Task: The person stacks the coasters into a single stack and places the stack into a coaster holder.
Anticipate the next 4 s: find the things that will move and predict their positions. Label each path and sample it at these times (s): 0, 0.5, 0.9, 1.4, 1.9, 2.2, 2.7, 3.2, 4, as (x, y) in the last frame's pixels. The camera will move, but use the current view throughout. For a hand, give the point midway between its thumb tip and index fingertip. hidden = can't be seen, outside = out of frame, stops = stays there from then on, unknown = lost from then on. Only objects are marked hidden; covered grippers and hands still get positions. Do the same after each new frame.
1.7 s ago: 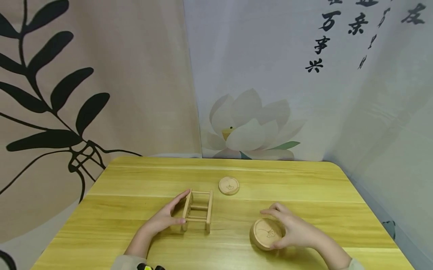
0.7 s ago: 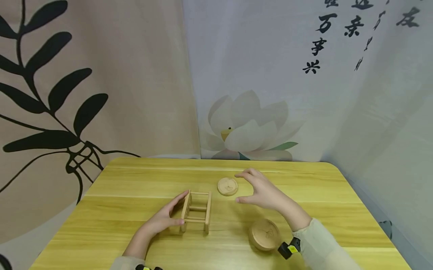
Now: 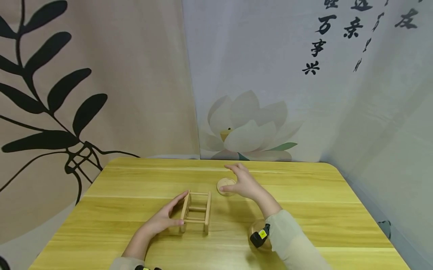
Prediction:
round wooden coaster: (225, 186) (225, 186) (225, 186) (225, 185) (225, 186) (225, 186) (225, 186) (224, 185) (223, 176)
right hand: (218, 176) (218, 176) (218, 178) (219, 181) (219, 184) (219, 185) (220, 185) (219, 184) (218, 175)

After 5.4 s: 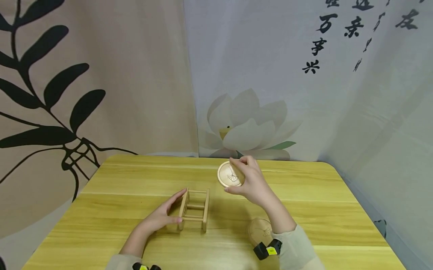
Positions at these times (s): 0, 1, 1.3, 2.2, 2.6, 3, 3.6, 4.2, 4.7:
round wooden coaster: (230, 175) (249, 200) (255, 206) (263, 224) (264, 227) stops
right hand: (223, 173) (242, 199) (247, 207) (254, 222) (256, 226) (256, 229) (256, 229) (256, 229) (259, 227)

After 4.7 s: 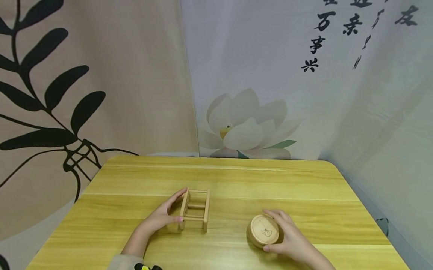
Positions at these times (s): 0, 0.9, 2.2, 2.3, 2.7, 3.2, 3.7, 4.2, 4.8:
left hand: (181, 202) (185, 195) (238, 218) (240, 220) (245, 224) (252, 225) (255, 227) stops
right hand: (259, 227) (267, 227) (268, 232) (268, 231) (265, 232) stops

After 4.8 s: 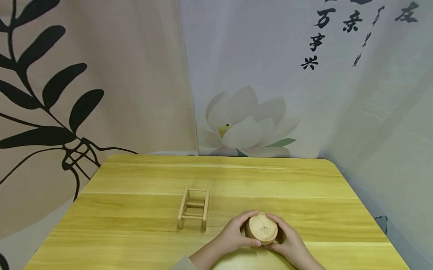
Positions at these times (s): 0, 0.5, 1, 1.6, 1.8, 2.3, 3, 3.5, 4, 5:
round wooden coaster: (263, 227) (263, 226) (262, 226) (262, 226) (262, 226) (262, 225) (261, 221) (258, 216) (257, 212) (251, 213)
stack of round wooden coasters: (262, 229) (262, 229) (261, 228) (261, 228) (261, 229) (261, 228) (261, 225) (260, 222) (261, 219) (256, 220)
left hand: (256, 225) (256, 225) (255, 224) (255, 224) (255, 223) (255, 223) (253, 219) (250, 215) (250, 212) (246, 211)
right hand: (261, 230) (261, 229) (260, 229) (260, 229) (260, 230) (260, 229) (263, 225) (262, 221) (263, 217) (256, 219)

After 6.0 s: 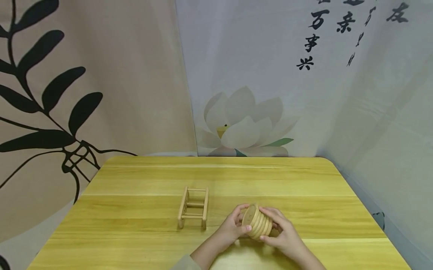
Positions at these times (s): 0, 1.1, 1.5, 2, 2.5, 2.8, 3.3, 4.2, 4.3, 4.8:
round wooden coaster: (250, 216) (244, 212) (245, 214) (246, 217) (245, 220) (245, 220) (245, 220) (242, 219) (241, 219) (236, 216)
stack of round wooden coasters: (257, 221) (253, 215) (254, 217) (255, 219) (255, 222) (254, 222) (255, 222) (252, 221) (251, 221) (246, 218)
right hand: (255, 222) (250, 213) (249, 217) (250, 221) (249, 223) (249, 223) (250, 223) (247, 222) (246, 222) (241, 219)

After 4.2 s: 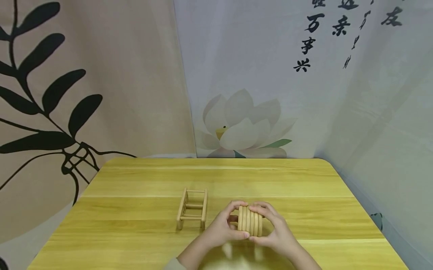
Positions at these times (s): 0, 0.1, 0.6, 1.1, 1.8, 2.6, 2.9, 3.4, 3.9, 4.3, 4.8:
round wooden coaster: (240, 220) (240, 220) (234, 216) (227, 211) (219, 204) (205, 200) (198, 197) (188, 194) (184, 193) stops
stack of round wooden coasters: (250, 221) (250, 221) (245, 218) (236, 213) (228, 206) (214, 202) (208, 198) (197, 195) (194, 194) stops
left hand: (244, 219) (244, 218) (239, 215) (231, 209) (224, 203) (210, 197) (204, 195) (194, 191) (190, 190) stops
right hand: (245, 222) (244, 222) (239, 219) (231, 214) (222, 208) (209, 203) (203, 200) (193, 196) (189, 194) stops

